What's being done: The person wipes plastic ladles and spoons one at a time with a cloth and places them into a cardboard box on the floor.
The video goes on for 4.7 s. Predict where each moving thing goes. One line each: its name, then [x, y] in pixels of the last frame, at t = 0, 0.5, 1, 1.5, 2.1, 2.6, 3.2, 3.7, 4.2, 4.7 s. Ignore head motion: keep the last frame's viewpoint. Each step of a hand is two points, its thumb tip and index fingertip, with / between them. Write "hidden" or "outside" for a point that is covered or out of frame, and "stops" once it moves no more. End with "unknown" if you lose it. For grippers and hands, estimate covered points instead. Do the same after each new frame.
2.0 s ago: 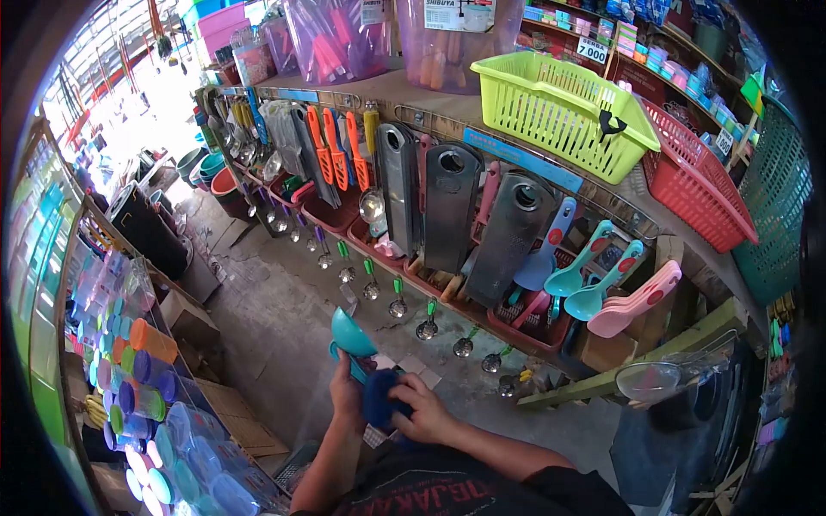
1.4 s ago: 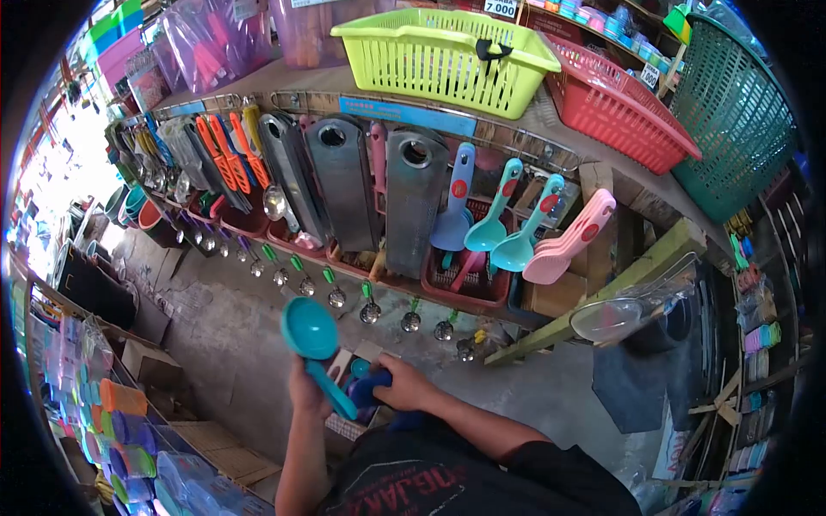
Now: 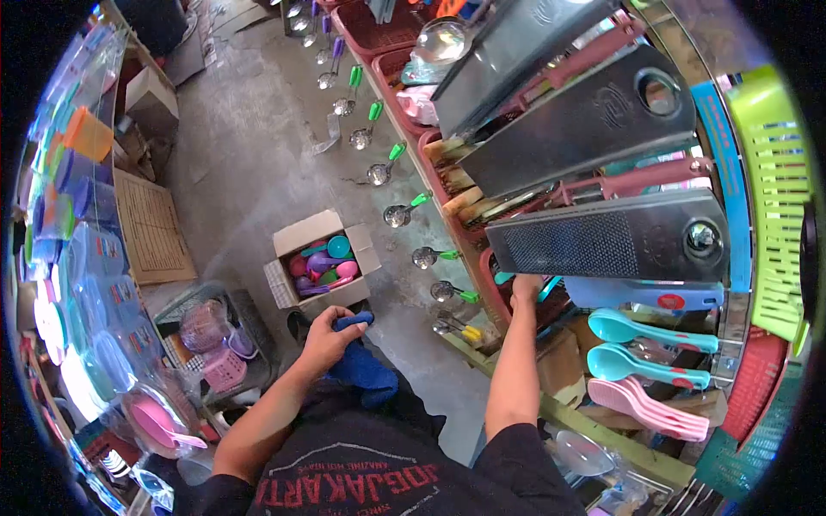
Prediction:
blue cloth: [361, 364] [362, 342] [336, 298] [362, 304] [290, 260] [290, 336] [286, 421] [259, 375] [238, 348] [285, 363]
teal plastic ladle: [523, 280] [497, 274] hidden hidden hidden hidden hidden hidden hidden hidden
purple plastic ladle: [321, 262] [321, 262] [321, 262] [310, 265] [272, 254] [219, 326] [239, 361] [224, 269] [231, 315] [194, 291]
left hand: [364, 328]/[354, 321] [359, 310]/[353, 306] [319, 280]/[312, 280] [321, 264]/[320, 271] [274, 282]/[267, 264] [233, 339]/[229, 303] [218, 345]/[240, 320] [185, 286]/[202, 261] [188, 312]/[240, 304] [161, 296]/[201, 294]
right hand: [518, 265]/[525, 262] [414, 307]/[421, 295] [336, 297]/[339, 295] [363, 301]/[367, 300] [288, 290]/[286, 261] [260, 266]/[258, 238] [265, 420]/[242, 363] [245, 375]/[266, 327] [266, 376]/[248, 352] [305, 366]/[302, 353]

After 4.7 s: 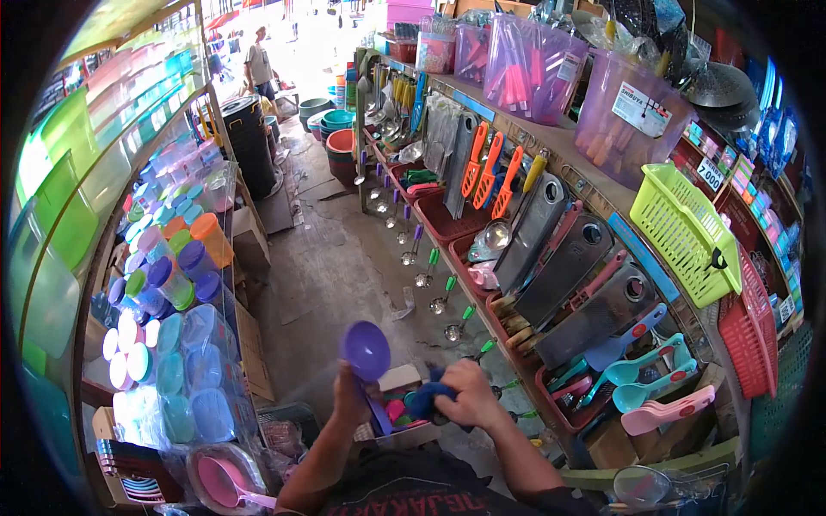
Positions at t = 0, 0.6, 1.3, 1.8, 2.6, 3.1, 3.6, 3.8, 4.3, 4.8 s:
blue cloth: [427, 399] [407, 395] [413, 420] [468, 452] [569, 427] [490, 424] [416, 424] [416, 417] [426, 424] [401, 372]
purple plastic ladle: [366, 361] [392, 363] [384, 359] [453, 375] [550, 392] [588, 395] stops
teal plastic ladle: [411, 398] [411, 398] [411, 398] [411, 398] [411, 398] [411, 398] [411, 398] [411, 398] [410, 391] [401, 373]
left hand: [336, 362]/[365, 367] [347, 357]/[382, 344] [379, 348]/[401, 337] [467, 366]/[481, 359] [544, 418]/[539, 416] [450, 406]/[448, 405] [394, 417]/[389, 412] [397, 399]/[396, 394] [396, 402]/[393, 394] [392, 395]/[389, 379]
right hand: [440, 399]/[440, 391] [403, 391]/[412, 371] [409, 421]/[415, 398] [461, 433]/[455, 413] [576, 402]/[589, 401] [483, 409]/[497, 405] [409, 415]/[420, 411] [409, 412]/[417, 408] [421, 417]/[430, 416] [392, 385]/[409, 363]

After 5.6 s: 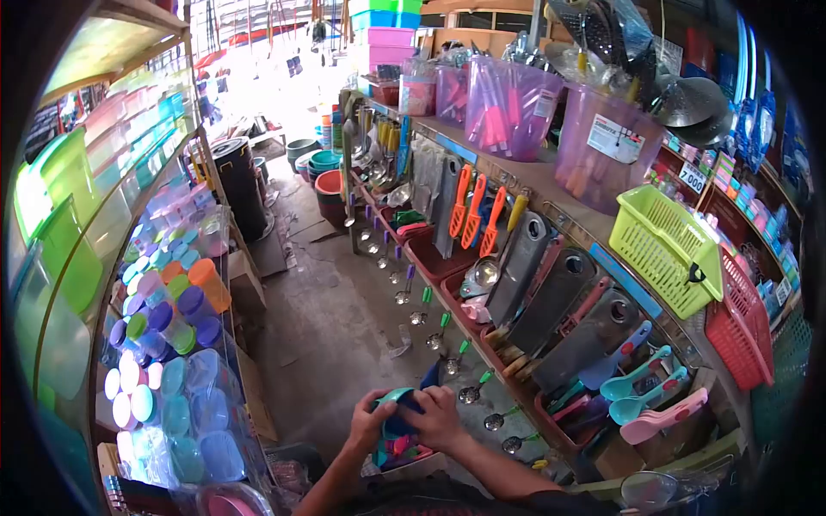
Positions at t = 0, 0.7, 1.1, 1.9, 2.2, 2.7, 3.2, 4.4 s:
blue cloth: [413, 405] [404, 423] [417, 394] [412, 389] [399, 398] [441, 382] [413, 386] [510, 461]
teal plastic ladle: [391, 408] [390, 398] [381, 387] [374, 391] [362, 386] [364, 400] [394, 419] [472, 432]
left hand: [390, 405]/[393, 395] [379, 390]/[380, 388] [347, 373]/[382, 367] [373, 394]/[364, 380] [378, 399]/[376, 389] [355, 406]/[358, 399] [382, 418]/[389, 405] [482, 424]/[485, 439]
right hand: [408, 434]/[398, 411] [412, 431]/[398, 417] [398, 404]/[415, 377] [400, 399]/[418, 374] [397, 410]/[402, 381] [447, 376]/[455, 361] [393, 395]/[411, 379] [505, 465]/[514, 451]

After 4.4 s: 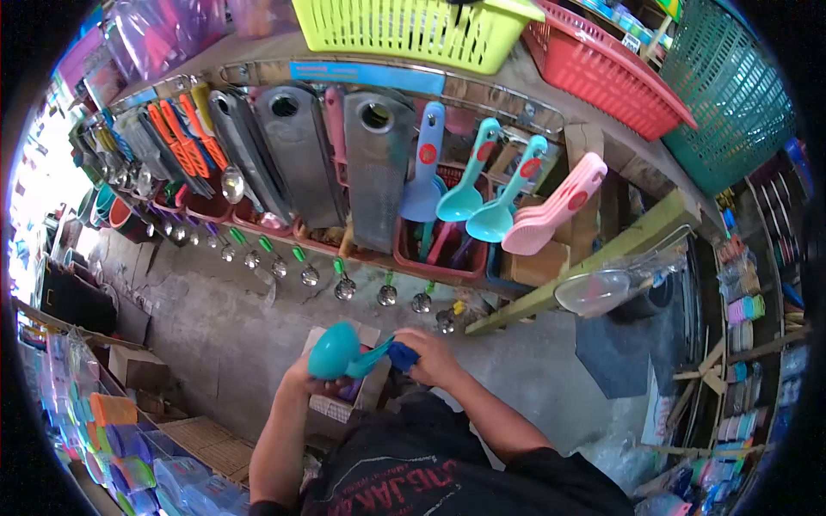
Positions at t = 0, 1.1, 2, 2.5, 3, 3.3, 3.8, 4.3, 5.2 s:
blue cloth: [403, 355] [450, 260] [370, 374] [367, 361] [313, 367] [260, 368] [288, 381] [285, 353] [260, 353]
pink plastic ladle: [360, 357] [360, 357] [360, 357] [343, 351] [321, 371] [282, 392] [279, 388] [271, 363] [245, 335]
left hand: [338, 342]/[356, 353] [326, 363]/[342, 362] [356, 376]/[352, 377] [350, 360]/[345, 361] [322, 387]/[335, 390] [287, 396]/[298, 397] [246, 403]/[275, 394] [249, 378]/[271, 353] [239, 392]/[263, 359]
right hand: [403, 362]/[397, 342] [439, 234]/[462, 222] [363, 371]/[368, 367] [361, 356]/[366, 350] [321, 376]/[315, 356] [269, 378]/[263, 356] [275, 340]/[254, 355] [310, 377]/[285, 331] [281, 389]/[247, 364]

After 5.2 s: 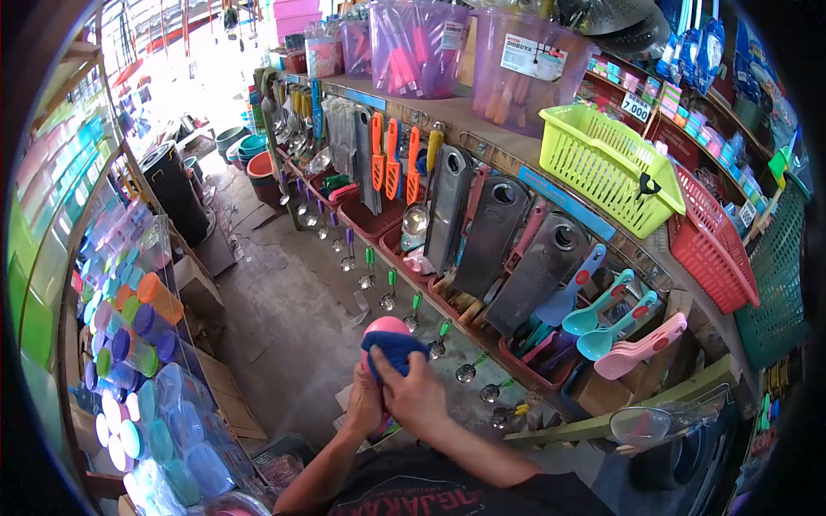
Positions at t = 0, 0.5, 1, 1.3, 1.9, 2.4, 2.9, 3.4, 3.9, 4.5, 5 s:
blue cloth: [394, 353] [388, 359] [386, 369] [383, 398] [394, 411] [401, 363] [379, 383] [374, 442] [386, 372] [400, 364] [420, 417]
pink plastic ladle: [385, 334] [370, 341] [367, 333] [361, 339] [330, 328] [345, 350] [350, 348] [319, 332] [372, 343] [367, 361] [394, 356]
left hand: [359, 371]/[385, 360] [369, 381]/[371, 366] [385, 386]/[365, 357] [355, 372]/[358, 360] [349, 350]/[337, 339] [352, 364]/[357, 361] [359, 367]/[363, 361] [330, 348]/[336, 341] [365, 372]/[352, 345] [360, 377]/[379, 351] [396, 377]/[393, 362]
right hand: [389, 389]/[379, 355] [392, 390]/[379, 362] [389, 387]/[383, 350] [395, 416]/[375, 385] [396, 416]/[389, 388] [401, 372]/[404, 336] [384, 401]/[375, 365] [389, 453]/[366, 428] [386, 391]/[391, 360] [399, 423]/[371, 409] [407, 418]/[413, 394]

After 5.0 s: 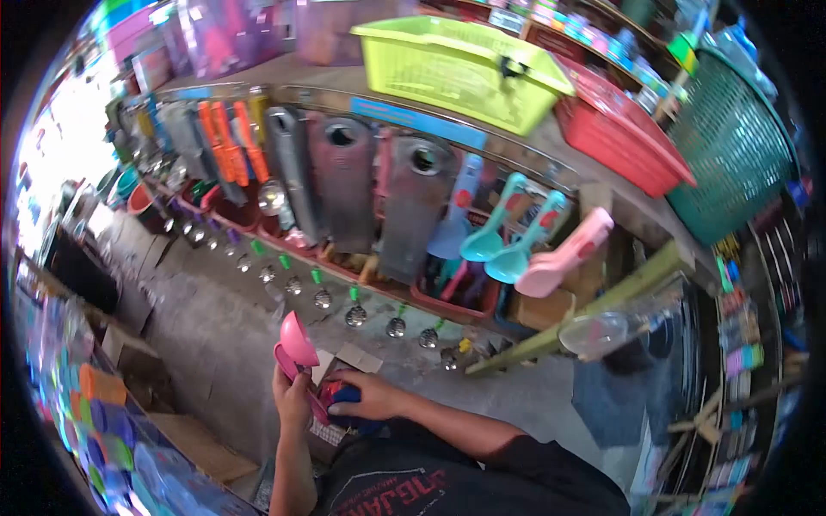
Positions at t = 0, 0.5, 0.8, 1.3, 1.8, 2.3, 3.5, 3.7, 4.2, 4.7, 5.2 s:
blue cloth: [348, 405] [428, 390] [467, 331] [482, 311] [383, 369] [354, 398] [320, 406] [280, 410] [250, 418] [271, 368] [246, 373]
pink plastic ladle: [297, 352] [429, 332] [457, 289] [464, 289] stops
purple plastic ladle: hidden hidden [340, 414] [340, 414] [340, 414] [340, 414] [296, 405] [263, 405] [224, 382] [255, 395] [259, 433]
left hand: [307, 373]/[299, 359] [420, 353]/[413, 329] [463, 334]/[443, 300] [435, 327]/[429, 312] [374, 372]/[370, 363] [339, 413]/[335, 414] [311, 421]/[289, 403] [283, 412]/[250, 384] [205, 407]/[213, 364] [239, 387]/[244, 360] [234, 359]/[256, 358]
right hand: [336, 413]/[333, 383] [413, 379]/[412, 370] [453, 304]/[452, 303] [466, 289]/[475, 287] [366, 369]/[371, 355] [348, 395]/[352, 391] [314, 406]/[306, 393] [284, 414]/[271, 387] [270, 439]/[247, 416] [276, 384]/[259, 364] [273, 407]/[254, 401]

